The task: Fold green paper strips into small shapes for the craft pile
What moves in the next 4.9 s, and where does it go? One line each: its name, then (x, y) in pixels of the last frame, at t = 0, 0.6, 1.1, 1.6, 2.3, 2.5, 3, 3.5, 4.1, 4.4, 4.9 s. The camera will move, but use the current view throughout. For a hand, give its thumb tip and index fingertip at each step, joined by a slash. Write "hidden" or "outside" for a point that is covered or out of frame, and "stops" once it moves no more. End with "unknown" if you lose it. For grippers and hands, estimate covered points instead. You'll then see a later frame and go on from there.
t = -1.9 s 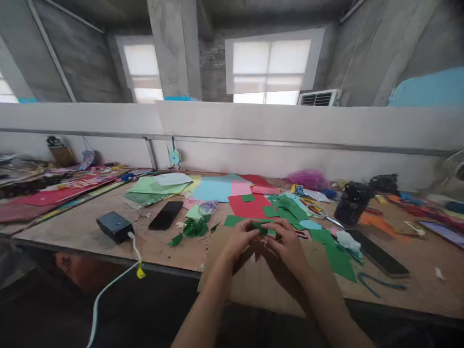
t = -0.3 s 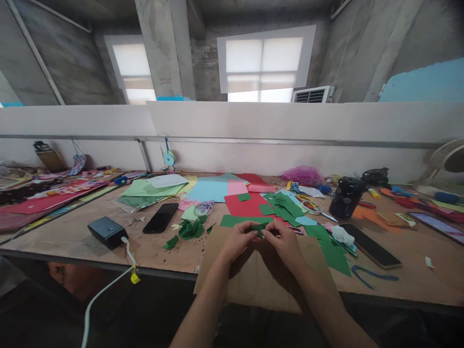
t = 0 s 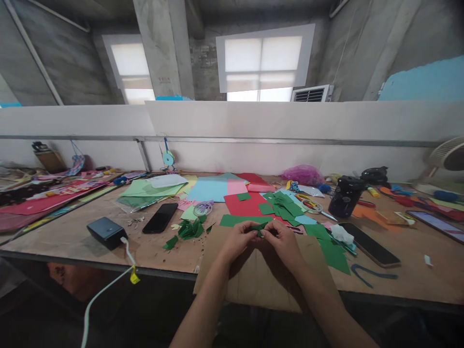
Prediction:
left hand: (262, 234)/(262, 228) (263, 227)/(259, 230) (258, 223)/(256, 227) (258, 223)/(256, 227) (258, 223)/(255, 227) (259, 224)/(256, 228) (261, 226)/(258, 229) (261, 229)/(258, 227) (256, 227)/(257, 228) (261, 229)/(257, 228) (262, 226)/(257, 229)

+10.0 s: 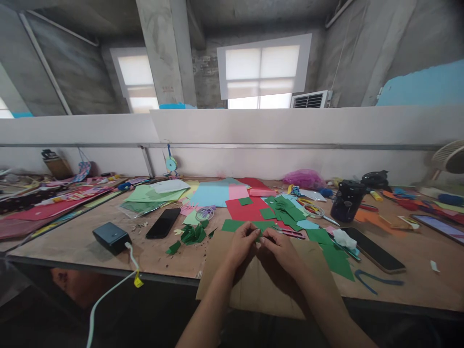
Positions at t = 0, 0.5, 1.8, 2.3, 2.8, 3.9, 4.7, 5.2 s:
small folded green paper: (260, 236) (250, 228) hidden hidden hidden hidden hidden hidden
wide green paper strip: (239, 225) (239, 225) hidden hidden (244, 201) (252, 218) (249, 216) (250, 214)
left hand: (262, 230)/(257, 236) (253, 224)/(249, 227) unknown
right hand: (262, 239)/(266, 246) (258, 242)/(261, 247) (258, 253)/(257, 253) (258, 253)/(257, 252) (260, 237)/(258, 238) (266, 241)/(263, 238) (273, 226)/(272, 232) (272, 227)/(274, 228)

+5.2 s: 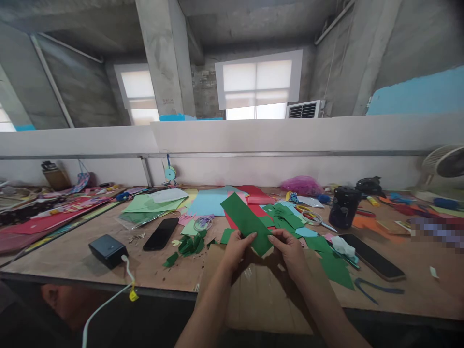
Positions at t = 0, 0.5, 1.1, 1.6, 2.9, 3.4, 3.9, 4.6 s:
wide green paper strip: (247, 223) (263, 246) (256, 264) (263, 265) (261, 255) (260, 251) stops
small red-pink scissors: (302, 243) (302, 243) (302, 243) (302, 243) (272, 236) (267, 232) (257, 241) (254, 238)
right hand: (270, 236)/(272, 237) (277, 237)/(280, 238) (267, 237)/(268, 238) (270, 235)/(269, 239) (287, 238)/(285, 240) (284, 233)/(283, 234) (281, 243)/(271, 239) (284, 254)/(266, 239)

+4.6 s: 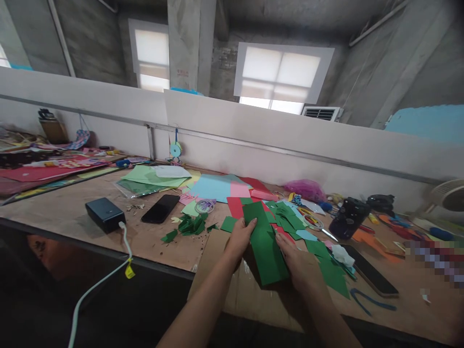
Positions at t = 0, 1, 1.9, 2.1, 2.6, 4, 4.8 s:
wide green paper strip: (265, 244) (266, 245) (266, 245) (266, 245) (265, 245) (268, 249) (271, 254)
left hand: (260, 219)/(261, 217) (261, 220)/(262, 219) (262, 219)/(263, 218) (261, 220)/(263, 219) (264, 224)/(265, 224) (267, 228)/(268, 229) (271, 231)/(269, 234)

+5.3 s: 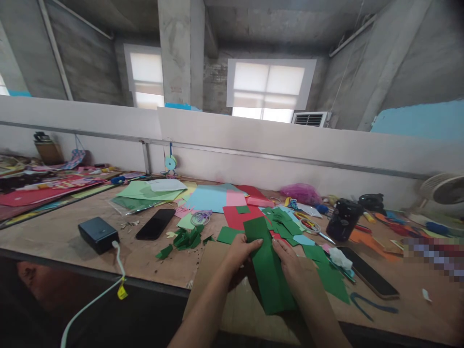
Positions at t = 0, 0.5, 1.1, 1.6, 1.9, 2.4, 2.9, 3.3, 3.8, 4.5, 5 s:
wide green paper strip: (268, 266) (270, 271) (272, 275) (271, 276) (267, 263) (261, 246) (259, 240) stops
left hand: (266, 242)/(263, 247) (267, 245)/(265, 251) (269, 247)/(267, 253) (268, 249)/(268, 255) (265, 240)/(266, 241) (257, 233)/(257, 229) (260, 234)/(260, 231) stops
right hand: (283, 250)/(268, 241) (285, 255)/(270, 239) (283, 252)/(269, 236) (275, 241)/(265, 234) unknown

